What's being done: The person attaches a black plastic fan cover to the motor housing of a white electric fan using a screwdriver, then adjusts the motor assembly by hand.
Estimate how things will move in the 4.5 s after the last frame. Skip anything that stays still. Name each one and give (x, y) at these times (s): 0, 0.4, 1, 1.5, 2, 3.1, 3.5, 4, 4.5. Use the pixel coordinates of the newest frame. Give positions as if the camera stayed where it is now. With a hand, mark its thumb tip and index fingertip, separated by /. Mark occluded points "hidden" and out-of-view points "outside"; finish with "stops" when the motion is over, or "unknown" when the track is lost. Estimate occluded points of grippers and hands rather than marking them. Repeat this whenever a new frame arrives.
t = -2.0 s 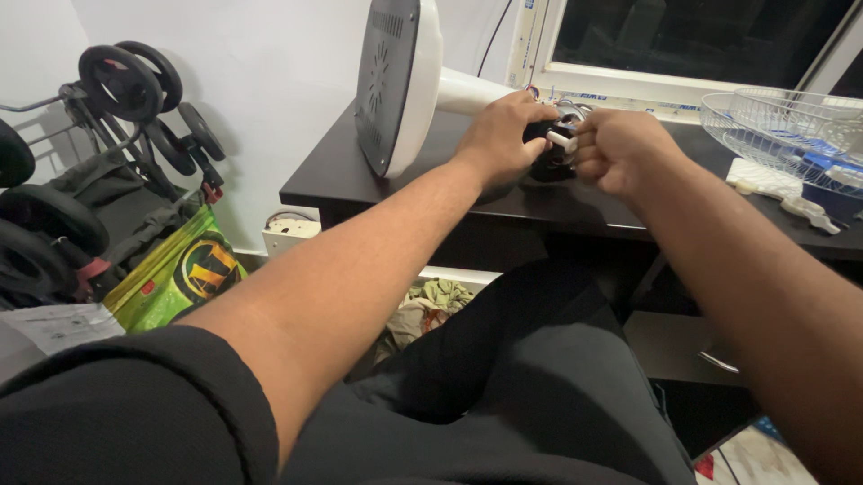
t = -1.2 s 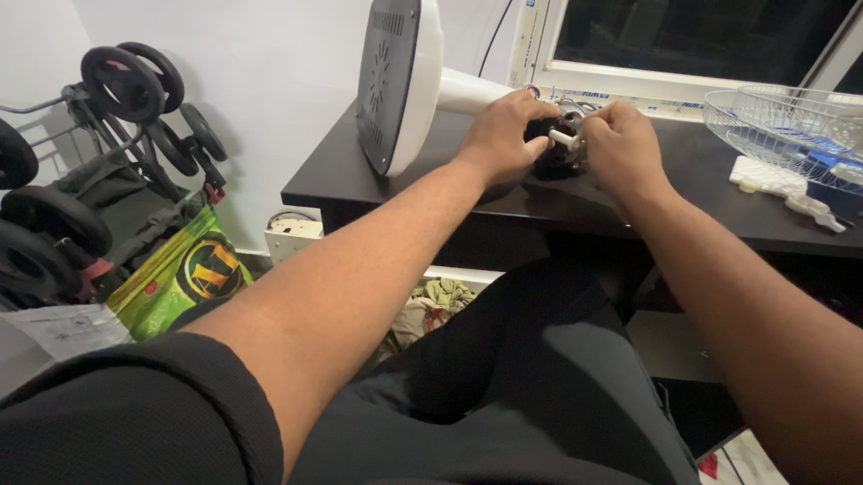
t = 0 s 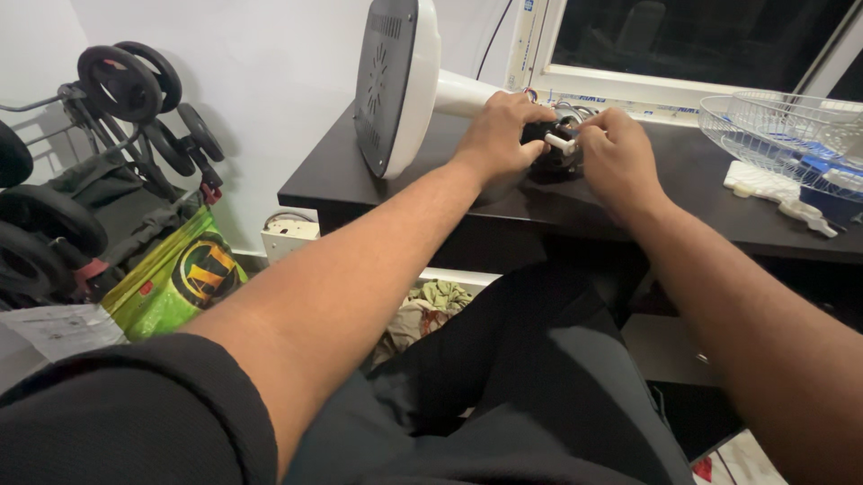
right hand: (589, 132)/(582, 132) (580, 141)/(590, 136) (583, 126)/(581, 138) (580, 140)/(595, 142) (574, 132)/(573, 155) (579, 130)/(575, 139) (581, 130)/(579, 134) (580, 132)/(577, 135) (578, 135)/(569, 153)

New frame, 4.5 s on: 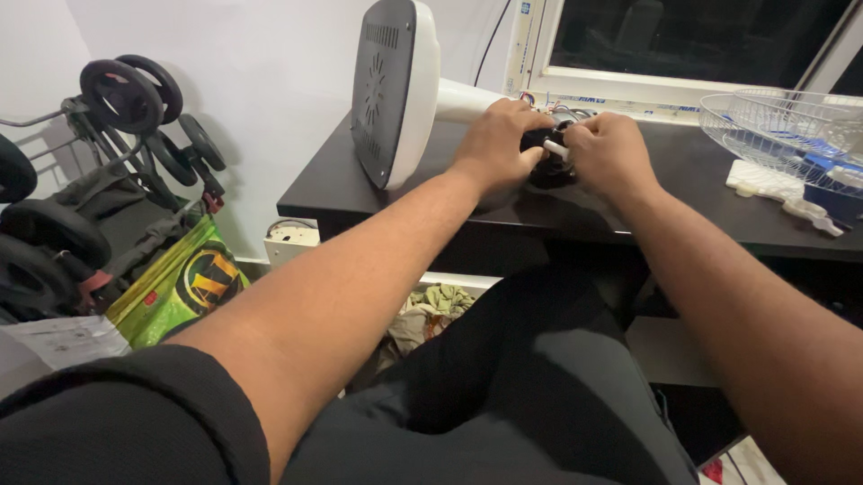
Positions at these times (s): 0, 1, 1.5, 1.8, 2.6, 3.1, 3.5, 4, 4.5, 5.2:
right hand: (576, 136)/(567, 154) (575, 132)/(575, 135) (580, 128)/(588, 128) stops

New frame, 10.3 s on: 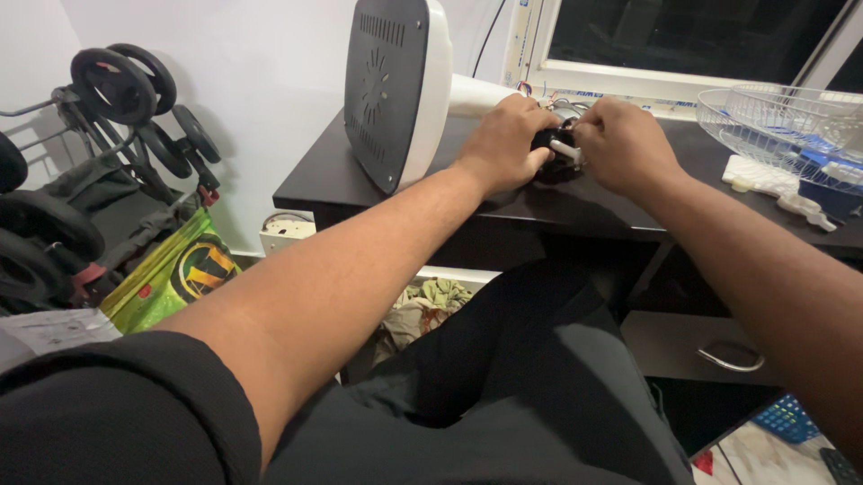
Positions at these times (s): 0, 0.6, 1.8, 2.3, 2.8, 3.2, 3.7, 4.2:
left hand: (546, 156)/(553, 126) (547, 153)/(550, 126) (527, 134)/(525, 117) (539, 171)/(524, 115) (539, 162)/(533, 106) (535, 161)/(532, 103) (538, 156)/(531, 101) (524, 150)/(547, 111)
right hand: (582, 129)/(586, 135) (589, 137)/(594, 142) (658, 179)/(668, 178) stops

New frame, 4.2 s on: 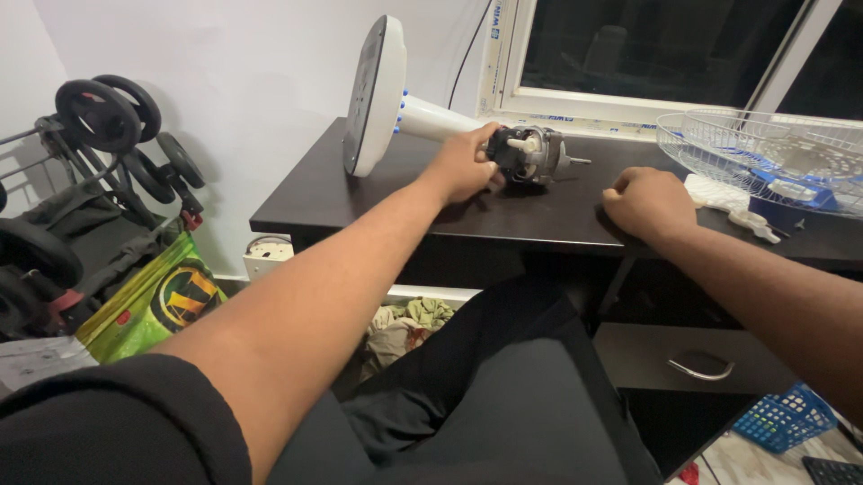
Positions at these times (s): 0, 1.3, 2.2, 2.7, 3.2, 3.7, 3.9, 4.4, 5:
left hand: (490, 167)/(510, 131) (502, 163)/(497, 147) (528, 156)/(499, 161) (531, 163)/(497, 154) (512, 174)/(489, 126) (526, 160)/(496, 155) (523, 157)/(496, 159) (524, 159)/(495, 146) (521, 159)/(494, 145)
right hand: (610, 193)/(618, 191) (610, 193)/(617, 191) (610, 193)/(617, 190) (609, 193)/(617, 191) (611, 192)/(618, 190) (612, 193)/(618, 191) (612, 192)/(617, 191) (666, 153)/(669, 181) (816, 228)/(816, 234)

